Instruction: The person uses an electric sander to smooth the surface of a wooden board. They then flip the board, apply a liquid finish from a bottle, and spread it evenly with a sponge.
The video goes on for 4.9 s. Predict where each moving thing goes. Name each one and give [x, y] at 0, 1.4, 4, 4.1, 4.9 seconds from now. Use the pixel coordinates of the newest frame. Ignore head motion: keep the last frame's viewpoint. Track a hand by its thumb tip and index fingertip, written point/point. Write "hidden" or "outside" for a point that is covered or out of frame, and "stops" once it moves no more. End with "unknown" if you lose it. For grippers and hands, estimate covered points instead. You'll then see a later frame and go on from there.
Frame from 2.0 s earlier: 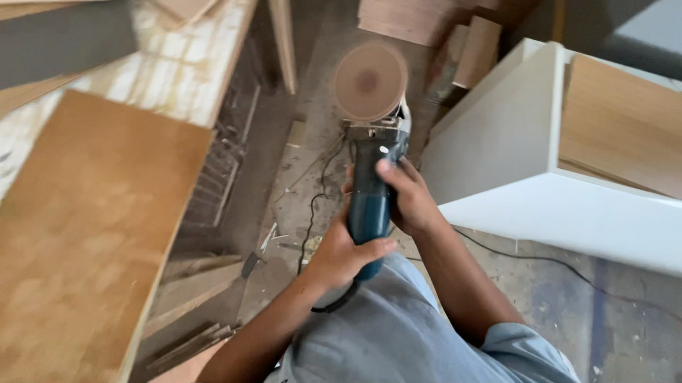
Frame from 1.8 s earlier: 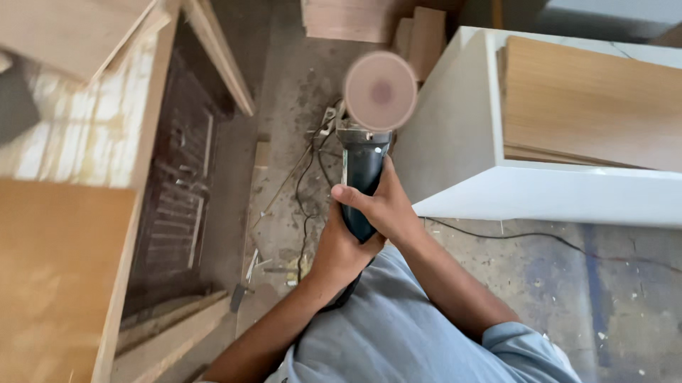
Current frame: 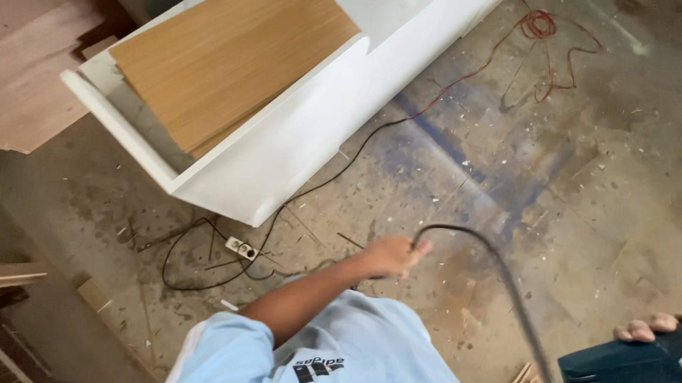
left hand: [431, 246]/[406, 274] [371, 233]/[385, 236] outside outside outside

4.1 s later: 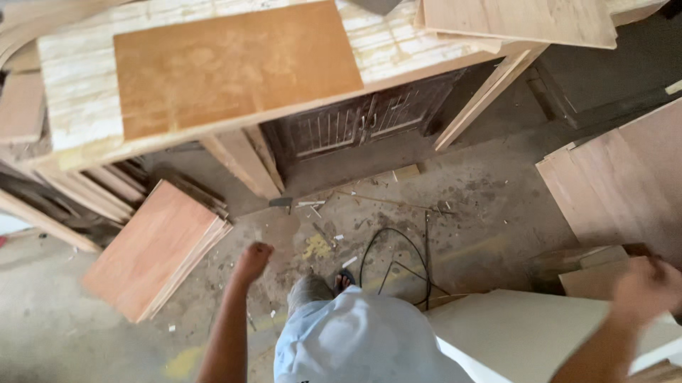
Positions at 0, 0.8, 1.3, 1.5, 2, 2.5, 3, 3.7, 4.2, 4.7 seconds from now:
pale pinkish plywood boards: [519, 19] [519, 19] [499, 32] [501, 31] outside [221, 42] [194, 59] [231, 85] stops
left hand: [274, 252]/[271, 255] [410, 0]/[406, 13] outside/[419, 9] outside/[415, 10] outside outside outside [159, 78]/[134, 76] [187, 93]/[161, 94] [185, 90]/[162, 93]
right hand: [642, 270]/[638, 274] [548, 83]/[543, 91] [596, 8]/[610, 25] [599, 2]/[612, 18] outside [342, 35]/[344, 33] [327, 29]/[332, 33] outside outside outside

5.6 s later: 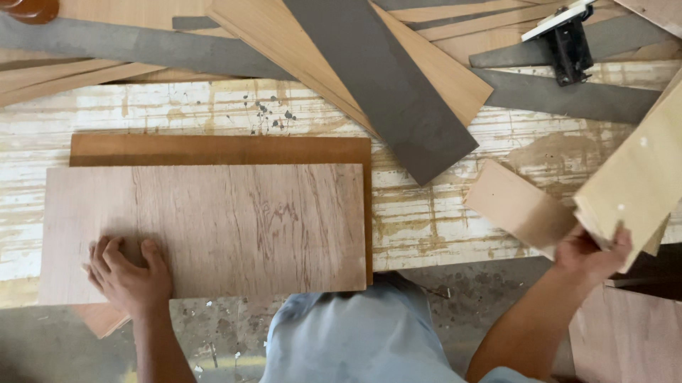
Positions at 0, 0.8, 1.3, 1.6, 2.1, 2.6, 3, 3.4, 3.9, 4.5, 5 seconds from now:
stack of small yellowish boards: [645, 170] [581, 167] stops
wide dark gray laminate piece: [382, 80] [377, 85] [638, 130] [643, 140] [651, 144] [637, 167] stops
bunch of oak-grain veneer sheets: [325, 59] [325, 59] [325, 59] [325, 59] [325, 59] [353, 79] [384, 72] [411, 73] [417, 66] [458, 81] [287, 97]
left hand: [145, 250]/[118, 247] [145, 249]/[121, 246] [146, 251]/[119, 248] [145, 250]/[121, 248] [149, 251]/[125, 247] [147, 250]/[124, 246] [146, 253]/[123, 248] [146, 252]/[122, 247] [146, 252]/[120, 249] [149, 248]/[131, 245] [213, 156]/[261, 135]
right hand: [624, 236]/[622, 224] [448, 149]/[464, 136] [671, 183]/outside [614, 196]/[623, 203] [603, 180]/[654, 187] [429, 144]/[458, 147] [505, 117]/[500, 114] [535, 119]/[540, 118] [512, 112]/[515, 108] [539, 146]/[553, 148] [388, 215]/[390, 222]

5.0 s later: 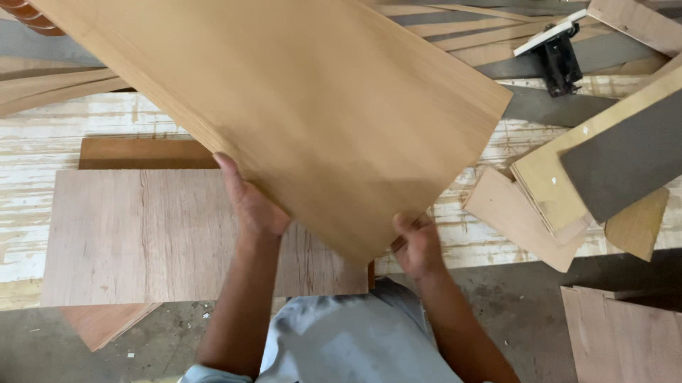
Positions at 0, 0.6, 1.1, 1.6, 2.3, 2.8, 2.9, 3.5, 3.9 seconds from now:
bunch of oak-grain veneer sheets: [293, 101] [211, 230] [358, 82] [351, 91] [372, 66] [289, 106] [254, 107] [247, 193] [245, 217]
left hand: [224, 151]/[269, 135] [32, 234]/[68, 221] [233, 53]/[234, 51] [294, 78]/[277, 91] [252, 84]/[241, 94] outside outside outside/[6, 194] outside
right hand: [390, 215]/[392, 221] [387, 237]/[381, 227] [483, 122]/[488, 119] [446, 142]/[469, 142] [419, 100]/[435, 90] [494, 206]/[510, 193] [496, 205]/[481, 204] [379, 231]/[397, 204] [430, 231]/[427, 211]

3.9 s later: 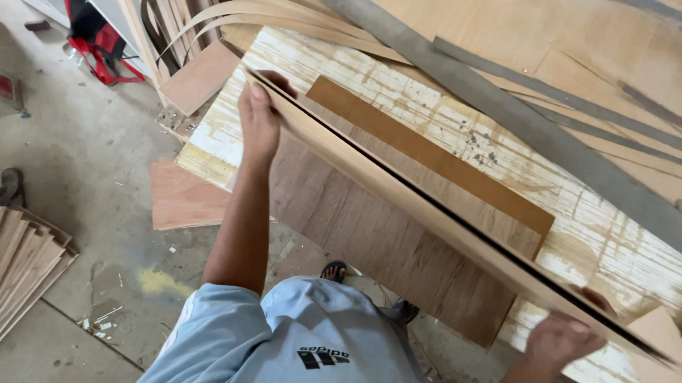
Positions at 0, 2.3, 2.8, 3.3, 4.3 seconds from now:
bunch of oak-grain veneer sheets: [437, 218] [397, 174] [431, 203] [442, 198] [424, 206]
left hand: [256, 90]/[285, 91] [261, 84]/[265, 55] [267, 73]/[266, 80] [271, 76]/[272, 77] [255, 94]/[237, 84]
right hand: [594, 332]/[588, 309] [504, 253]/[515, 247] unknown

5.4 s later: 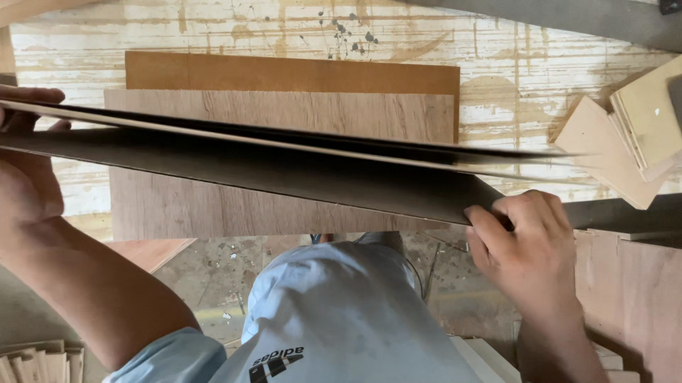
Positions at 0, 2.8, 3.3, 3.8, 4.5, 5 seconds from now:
bunch of oak-grain veneer sheets: [277, 154] [334, 109] outside outside outside outside
right hand: [484, 223]/[477, 222] [433, 132]/[470, 131] [472, 64]/[483, 15] [460, 40]/[480, 36] [512, 6]/[505, 11] [495, 13]/[499, 18]

